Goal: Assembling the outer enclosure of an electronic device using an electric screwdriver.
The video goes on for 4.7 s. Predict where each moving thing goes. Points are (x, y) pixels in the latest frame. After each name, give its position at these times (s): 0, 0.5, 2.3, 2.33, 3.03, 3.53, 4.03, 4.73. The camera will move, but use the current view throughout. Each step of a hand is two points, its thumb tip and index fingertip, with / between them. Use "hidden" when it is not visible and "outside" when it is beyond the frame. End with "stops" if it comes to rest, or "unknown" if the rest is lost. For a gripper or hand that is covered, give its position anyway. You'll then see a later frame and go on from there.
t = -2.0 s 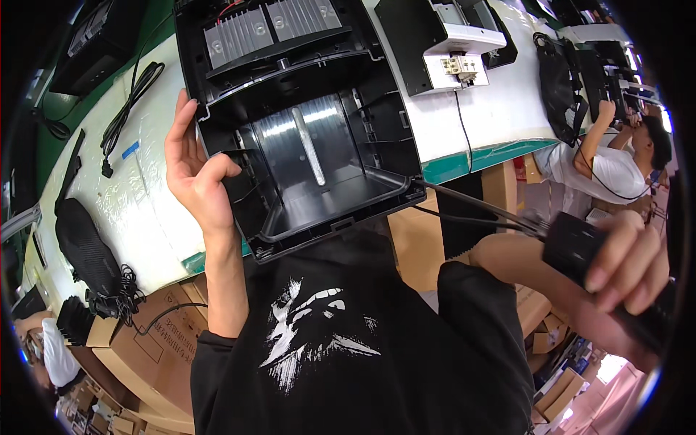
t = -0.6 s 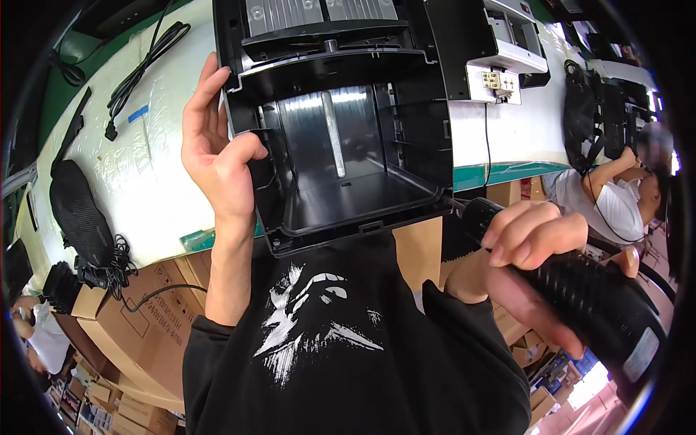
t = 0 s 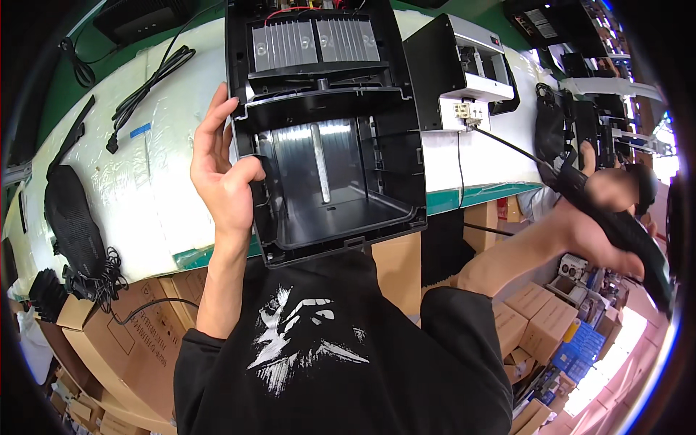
black plastic device enclosure with heat sinks and power cord: (324, 120) (324, 120) (344, 118) (344, 119) (342, 113) (340, 109) (328, 126) (313, 126)
black electric screwdriver: (609, 217) (587, 123) (339, 386) (340, 381) (251, 366) (233, 379) (615, 243) (494, 134)
left hand: (252, 167)/(235, 99) (248, 172)/(231, 99) (276, 157)/(268, 114) (276, 156)/(268, 113) (280, 160)/(271, 116) (281, 159)/(272, 118) (257, 184)/(252, 139) (196, 157)/(198, 119)
right hand: (628, 290)/(617, 210) (637, 149)/(592, 95) (381, 377)/(403, 370) (381, 372)/(400, 366) (437, 409)/(298, 349) (435, 382)/(300, 329) (647, 259)/(644, 202) (492, 130)/(506, 130)

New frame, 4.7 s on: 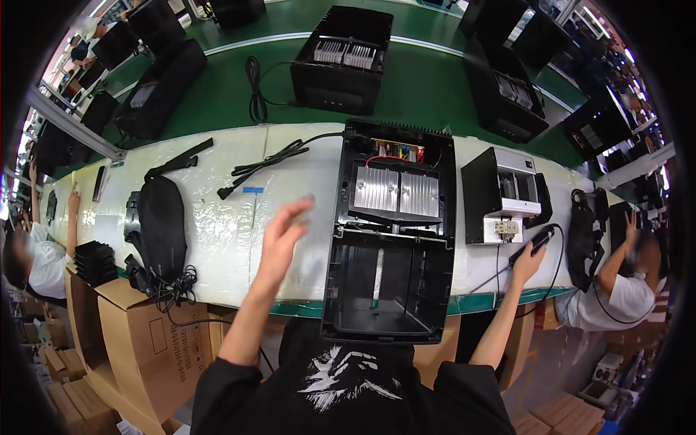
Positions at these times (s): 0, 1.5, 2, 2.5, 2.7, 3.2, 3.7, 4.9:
black plastic device enclosure with heat sinks and power cord: (391, 231) (145, 195) (175, 26) (205, 12) (200, 29) stops
left hand: (304, 230)/(309, 202) (270, 237)/(280, 196) (220, 62)/(245, 47) (220, 40)/(249, 38) (230, 77)/(241, 78) (246, 137)/(242, 130) (246, 143)/(243, 131) unknown
right hand: (531, 242)/(543, 241) (193, 275)/(185, 205) (194, 218)/(178, 176) (394, 258)/(406, 241) (392, 259)/(403, 240) (394, 255)/(403, 237) (381, 212)/(386, 196) (386, 213)/(387, 194)

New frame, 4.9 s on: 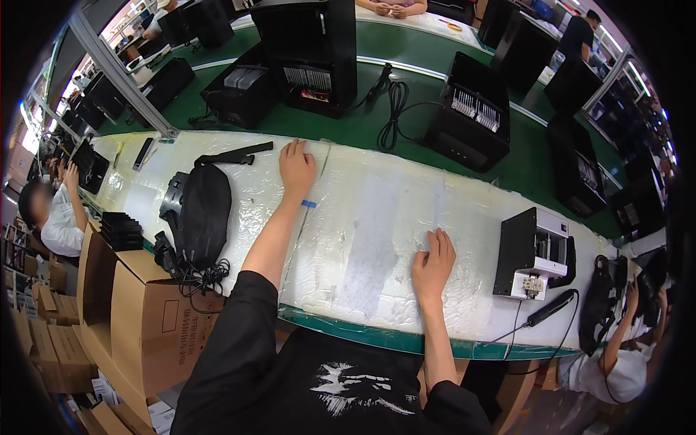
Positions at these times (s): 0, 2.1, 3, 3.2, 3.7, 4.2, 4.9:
black plastic device enclosure with heat sinks and power cord: (239, 89) (239, 89) (239, 89) (239, 89) (239, 89) (284, 80) (293, 86)

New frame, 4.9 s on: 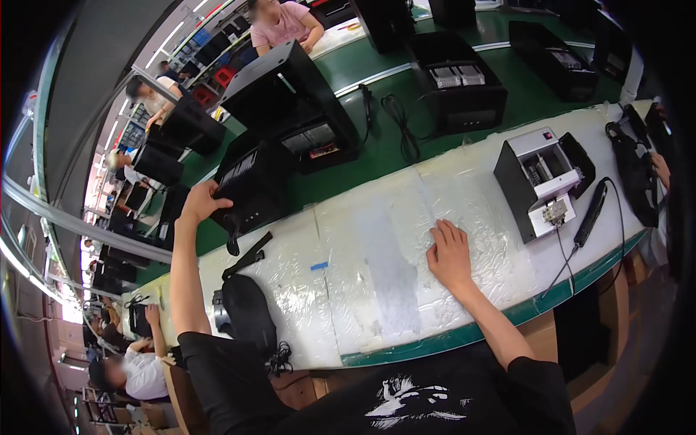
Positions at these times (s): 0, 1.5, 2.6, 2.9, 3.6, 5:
black plastic device enclosure with heat sinks and power cord: (250, 183) (341, 294) (326, 308) (360, 298) (387, 286) (384, 290)
left hand: (229, 204)/(213, 193) (404, 366)/(396, 357) (318, 335)/(309, 300) (347, 323)/(334, 286) (455, 339)/(458, 329) (450, 340)/(451, 329)
right hand: (436, 246)/(435, 230) (486, 304)/(497, 237) (454, 339)/(454, 333) (478, 325)/(489, 340) (493, 338)/(497, 307) (475, 346)/(490, 356)

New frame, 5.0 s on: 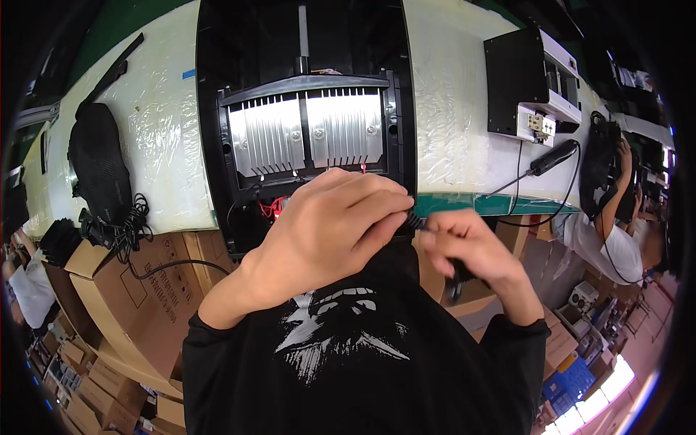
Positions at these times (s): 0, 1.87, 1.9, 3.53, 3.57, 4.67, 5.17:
black plastic device enclosure with heat sinks and power cord: (308, 107) (315, 96) (320, 98) (524, 208) stops
left hand: (395, 221)/(403, 205) (247, 168)/(213, 120) (247, 169)/(214, 123) (544, 202)/(562, 195) stops
right hand: (423, 239)/(438, 258) (423, 218)/(430, 221) (425, 219)/(431, 220) (424, 233)/(439, 223) stops

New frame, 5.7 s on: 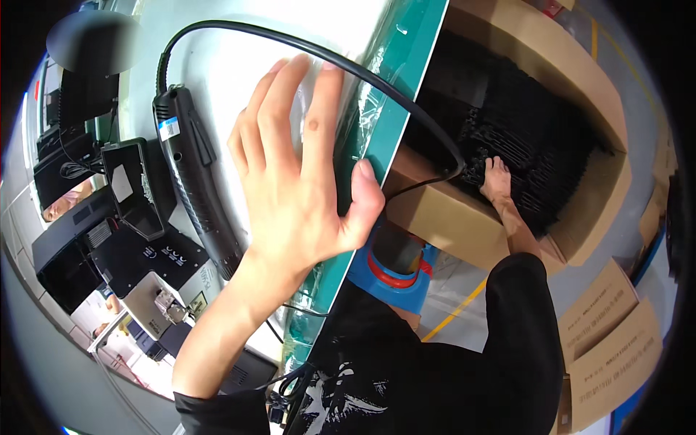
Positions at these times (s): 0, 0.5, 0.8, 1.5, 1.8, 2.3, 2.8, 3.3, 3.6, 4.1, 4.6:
left hand: (360, 157)/(328, 65) (362, 152)/(338, 68) (359, 151)/(336, 71) (346, 152)/(323, 64) (346, 156)/(318, 69) (342, 155)/(312, 66) (336, 154)/(299, 69) (344, 155)/(303, 73) (349, 142)/(316, 60) (338, 144)/(303, 62) (323, 148)/(285, 68)
right hand: (487, 186)/(489, 163) (509, 179)/(509, 163) (503, 170)/(504, 153) (474, 103)/(473, 81) (436, 100)/(431, 92) (426, 150)/(444, 119) (435, 156)/(437, 128) (440, 154)/(443, 146) (437, 153)/(441, 138) (445, 146)/(449, 130) (440, 143)/(435, 128)

